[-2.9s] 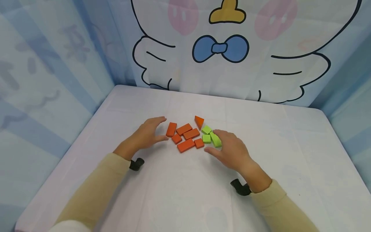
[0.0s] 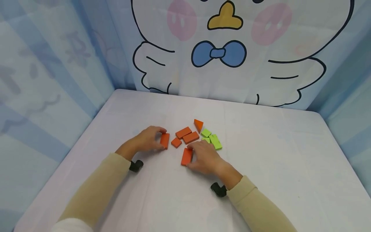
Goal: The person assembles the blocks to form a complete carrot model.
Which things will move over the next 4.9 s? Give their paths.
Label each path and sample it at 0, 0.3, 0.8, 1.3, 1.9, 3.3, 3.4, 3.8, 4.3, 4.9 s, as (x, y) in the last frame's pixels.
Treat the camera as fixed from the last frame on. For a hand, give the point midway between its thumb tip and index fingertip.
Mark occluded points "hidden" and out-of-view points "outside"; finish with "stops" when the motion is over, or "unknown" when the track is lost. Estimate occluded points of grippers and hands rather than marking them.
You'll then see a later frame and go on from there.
orange rectangular block: (165, 140) (169, 149) (173, 155) (174, 158) (175, 162) stops
orange rectangular block: (187, 157) (188, 158) (188, 160) (186, 161) (184, 163) stops
orange rectangular block: (191, 137) (191, 137) (191, 137) (191, 137) (191, 137) (191, 137) (191, 137) (188, 138) (188, 139) (191, 148)
left hand: (168, 139) (172, 147) (176, 154) (176, 156) (177, 161) stops
right hand: (188, 155) (189, 156) (190, 159) (188, 160) (185, 162) (191, 140) (190, 139) (189, 138) (189, 138) (194, 148)

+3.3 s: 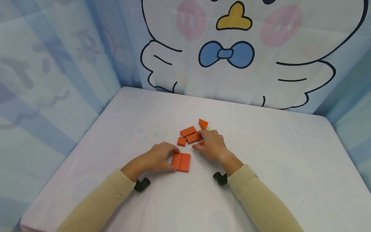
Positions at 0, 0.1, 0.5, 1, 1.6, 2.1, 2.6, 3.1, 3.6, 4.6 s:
orange rectangular block: (194, 138) (194, 138) (192, 137) (192, 139) (195, 148) (199, 165) stops
right hand: (196, 139) (195, 139) (193, 137) (194, 138) (198, 147) (201, 164) (202, 164) (202, 165) (215, 149) (228, 141)

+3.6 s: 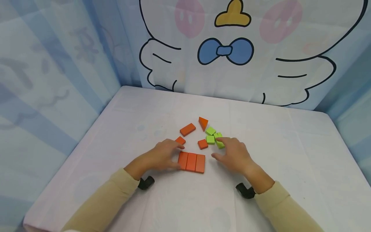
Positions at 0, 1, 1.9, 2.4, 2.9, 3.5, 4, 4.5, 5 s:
green rectangular block: (219, 140) (222, 136) (191, 147) (193, 148) stops
small green square block: (210, 140) (210, 140) hidden hidden hidden hidden (212, 139) (213, 140) (214, 148)
right hand: (215, 147) (228, 138) (198, 147) (200, 148) (200, 148) (200, 147) (214, 139) (216, 138) (217, 146)

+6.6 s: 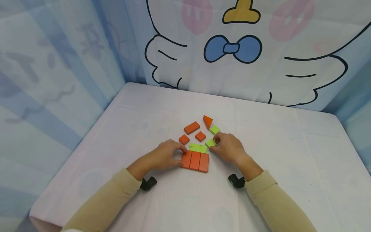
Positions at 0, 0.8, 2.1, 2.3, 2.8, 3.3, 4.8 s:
small green square block: (214, 130) (214, 130) (214, 130) (214, 130) (214, 130) (215, 130) (204, 136)
left hand: (186, 158) (186, 158) (203, 126) (209, 124) (216, 127) (216, 129) (204, 136)
right hand: (213, 144) (213, 144) (208, 151) stops

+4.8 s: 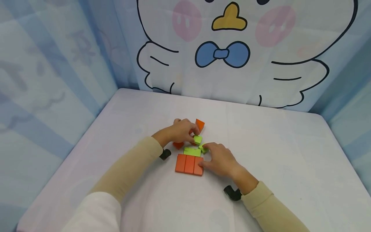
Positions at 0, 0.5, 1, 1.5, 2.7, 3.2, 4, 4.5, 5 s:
small orange square block: (178, 145) (178, 145) (179, 143) (180, 141) (184, 136) stops
small green square block: (198, 139) (191, 141) (179, 146) (175, 149) (182, 144) stops
left hand: (198, 140) (191, 141) (180, 145) (176, 148) (181, 142) (184, 143) (183, 144) (183, 145) (184, 136)

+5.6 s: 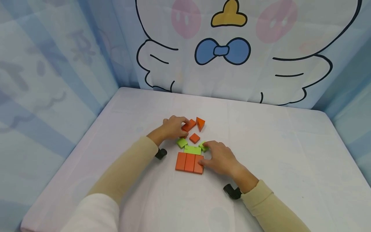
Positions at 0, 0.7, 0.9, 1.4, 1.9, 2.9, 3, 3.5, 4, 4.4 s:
small orange square block: (194, 139) (194, 139) (194, 139) (196, 138) (196, 138) (194, 137) (194, 137) (193, 136) (189, 155) (192, 172)
left hand: (190, 129) (190, 129) (195, 130) (196, 130) (198, 136) (196, 137) (195, 137) (193, 136) (189, 155) (192, 172)

